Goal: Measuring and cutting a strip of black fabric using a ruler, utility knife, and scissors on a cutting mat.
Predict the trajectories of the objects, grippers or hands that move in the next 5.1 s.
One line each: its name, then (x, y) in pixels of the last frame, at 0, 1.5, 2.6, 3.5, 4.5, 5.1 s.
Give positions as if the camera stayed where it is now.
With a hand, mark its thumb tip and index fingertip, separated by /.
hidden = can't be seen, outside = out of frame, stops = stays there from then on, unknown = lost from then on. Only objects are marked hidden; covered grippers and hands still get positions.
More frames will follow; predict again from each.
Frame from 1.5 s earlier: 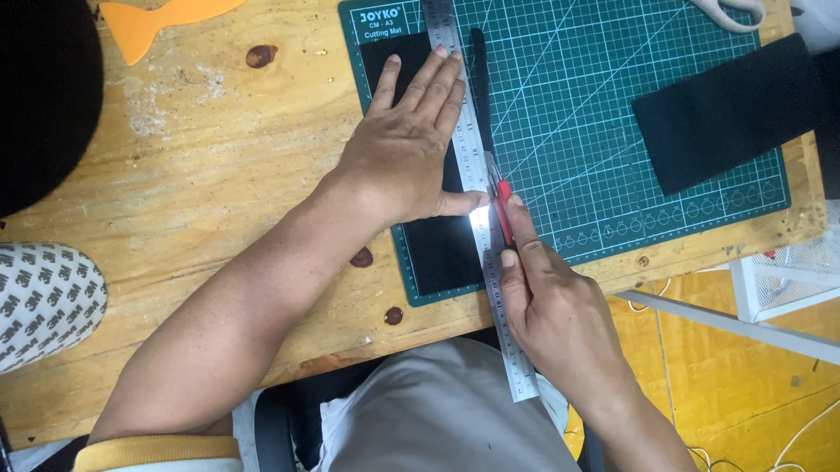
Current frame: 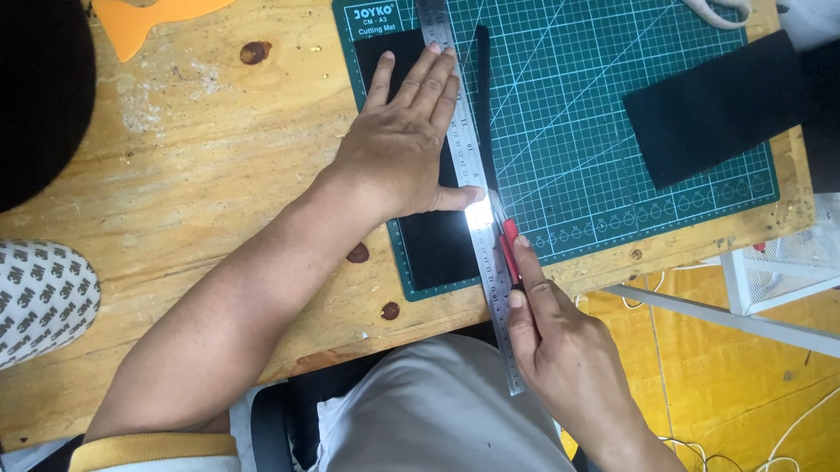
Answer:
red utility knife: (509, 243) (541, 220) (541, 225) (552, 266) (553, 265) (526, 237)
left hand: (484, 199)/(457, 73) (484, 196)/(467, 74) (492, 230)/(475, 166) (495, 248)/(470, 166) (504, 280)/(474, 166) (505, 283)/(476, 164)
right hand: (515, 305)/(519, 241) (549, 266)/(567, 197) (551, 266)/(570, 195) (565, 316)/(584, 245) (566, 314)/(579, 245) (527, 291)/(537, 224)

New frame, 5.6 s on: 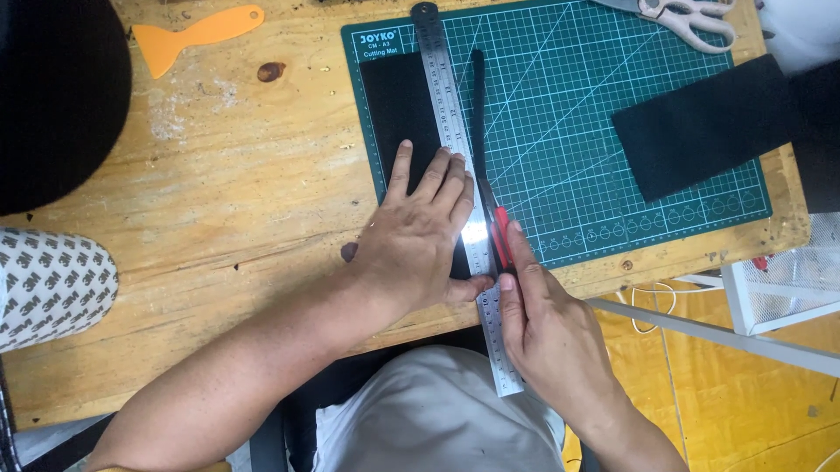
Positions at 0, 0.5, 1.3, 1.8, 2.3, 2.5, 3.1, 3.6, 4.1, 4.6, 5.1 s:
red utility knife: (503, 236) (498, 233) (496, 233) (495, 237) (496, 239) (497, 245) (499, 256) (504, 278) (511, 300) (519, 324) (518, 269)
right hand: (502, 287)/(514, 224) (498, 283)/(507, 221) (495, 285)/(498, 221) (495, 293)/(498, 226) (492, 297)/(497, 234) (494, 304)/(499, 240) (498, 318)/(503, 253) (501, 340)/(507, 278) (508, 366)/(515, 304) (518, 394)/(524, 333) (520, 326)/(529, 261)

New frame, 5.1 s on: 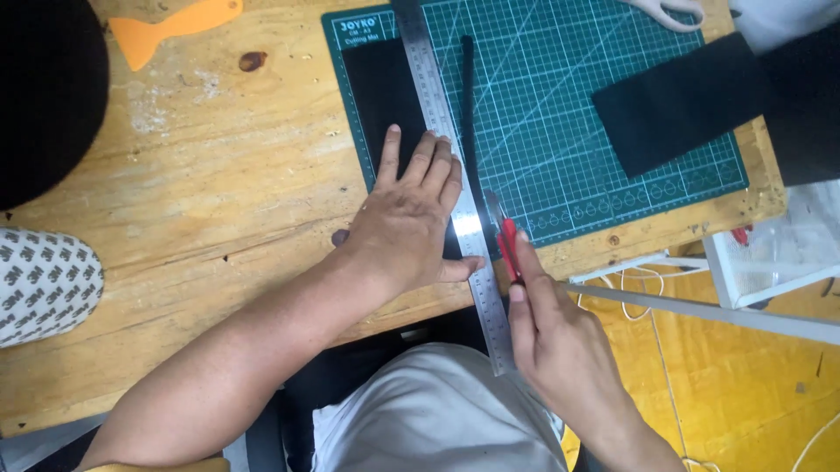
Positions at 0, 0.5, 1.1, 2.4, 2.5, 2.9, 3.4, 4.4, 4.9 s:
red utility knife: (508, 245) (488, 226) (491, 235) (509, 254) (497, 241) (491, 233) (490, 232) (505, 280) (516, 305)
right hand: (513, 301)/(518, 236) (491, 277)/(489, 213) (491, 297)/(488, 232) (517, 312)/(516, 246) (505, 297)/(505, 231) (495, 286)/(494, 221) (495, 283)/(493, 218) (511, 348)/(509, 283) (523, 378)/(519, 314)

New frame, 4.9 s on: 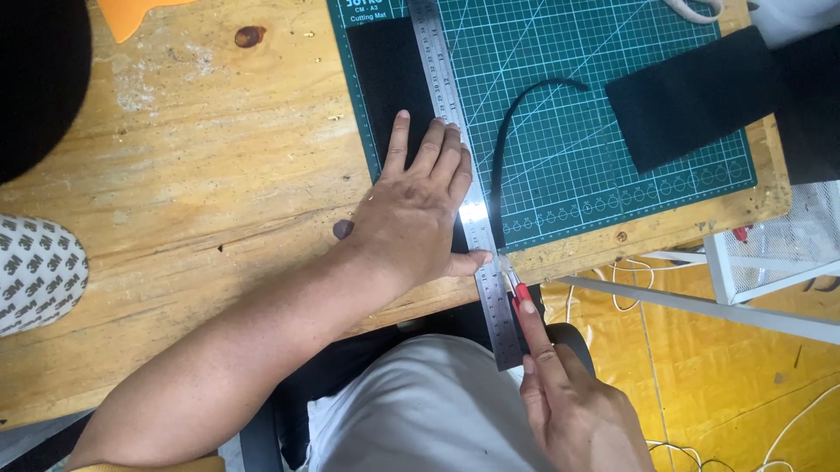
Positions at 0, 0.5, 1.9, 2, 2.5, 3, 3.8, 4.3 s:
red utility knife: (522, 300) (519, 274) (514, 272) (513, 273) (516, 281) (521, 296) (628, 141) (650, 41)
left hand: (494, 264)/(465, 148) (495, 265)/(468, 151) (496, 264)/(465, 152) (493, 268)/(465, 150) (495, 264)/(464, 150) (494, 266)/(462, 150) (494, 260)/(470, 149) (496, 225)/(467, 153)
right hand: (528, 373)/(526, 310) (526, 337)/(531, 273) (521, 332)/(522, 276) (518, 333)/(519, 272) (519, 351)/(521, 286) (525, 363)/(523, 303) (618, 189)/(649, 128) (645, 73)/(665, 19)

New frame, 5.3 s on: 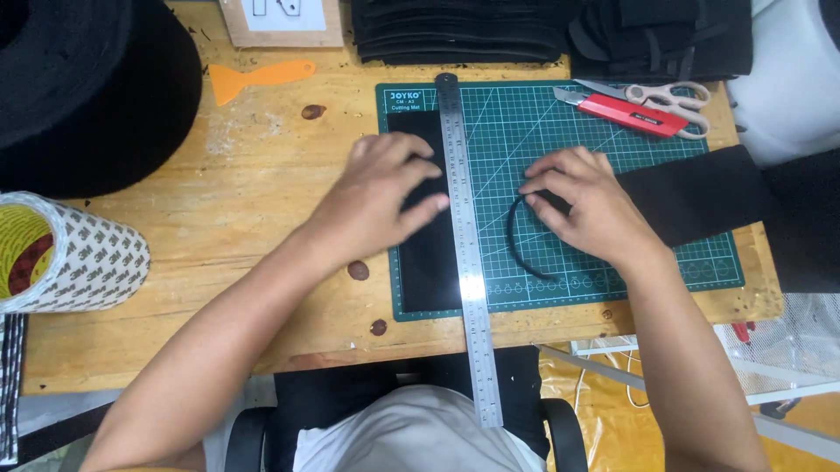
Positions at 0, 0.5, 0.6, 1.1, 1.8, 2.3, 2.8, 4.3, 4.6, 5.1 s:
steel ruler: (466, 243) (466, 243) (466, 243) (466, 243) (500, 226) (526, 217) (519, 225) (509, 225) (514, 229) (499, 229)
black fabric rectangle: (428, 212) (428, 212) (428, 212) (428, 212) (434, 210) (411, 204) (398, 200) (400, 192) (402, 206) (400, 208)
thin black fabric strip: (514, 207) (607, 306) (617, 329) hidden hidden hidden hidden hidden hidden hidden
left hand: (435, 205)/(434, 180) (399, 167)/(397, 150) (398, 167)/(396, 151) (392, 171)/(389, 144) (410, 209)/(398, 148) (395, 193)/(391, 147) (377, 182)/(369, 133) (364, 161)/(366, 154) (367, 163)/(365, 164) (369, 166)/(367, 168)
right hand: (529, 201)/(522, 195) (625, 274)/(595, 266) (634, 302)/(605, 293) (623, 284)/(628, 303) (513, 272)/(504, 242) (539, 245)/(526, 222) (517, 245)/(534, 213) (522, 365)/(527, 315) (531, 357)/(536, 284) (541, 288)/(526, 249)

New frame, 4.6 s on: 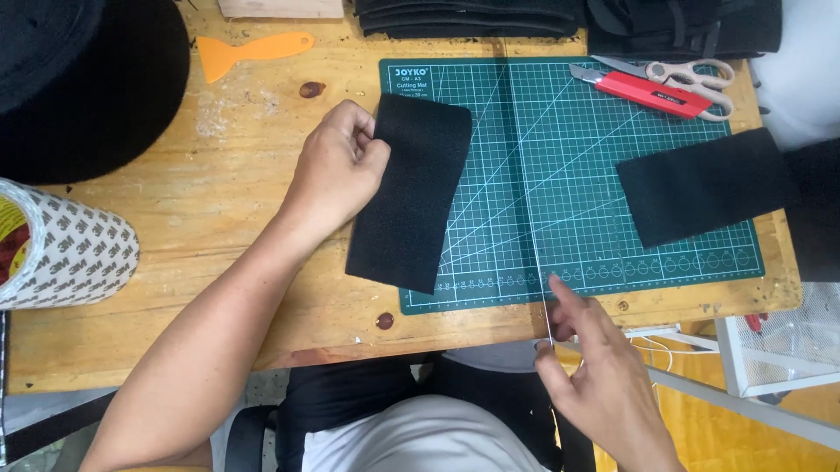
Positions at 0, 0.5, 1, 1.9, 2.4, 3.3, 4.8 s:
steel ruler: (530, 216) (509, 215) stops
black fabric rectangle: (411, 191) (408, 193) (412, 191) (416, 194) (419, 194) (413, 156) (391, 134)
left hand: (372, 145)/(370, 146) (375, 148)/(373, 150) (375, 150)/(377, 142) (378, 148)/(378, 149) (380, 148)/(377, 146) (389, 109)/(387, 80) (338, 77)/(346, 57)
right hand: (546, 351)/(552, 274) (556, 278)/(541, 237) (555, 269)/(548, 256) (579, 354)/(575, 312) (595, 338)/(602, 308) (447, 135)/(448, 91) (442, 199)/(425, 149)

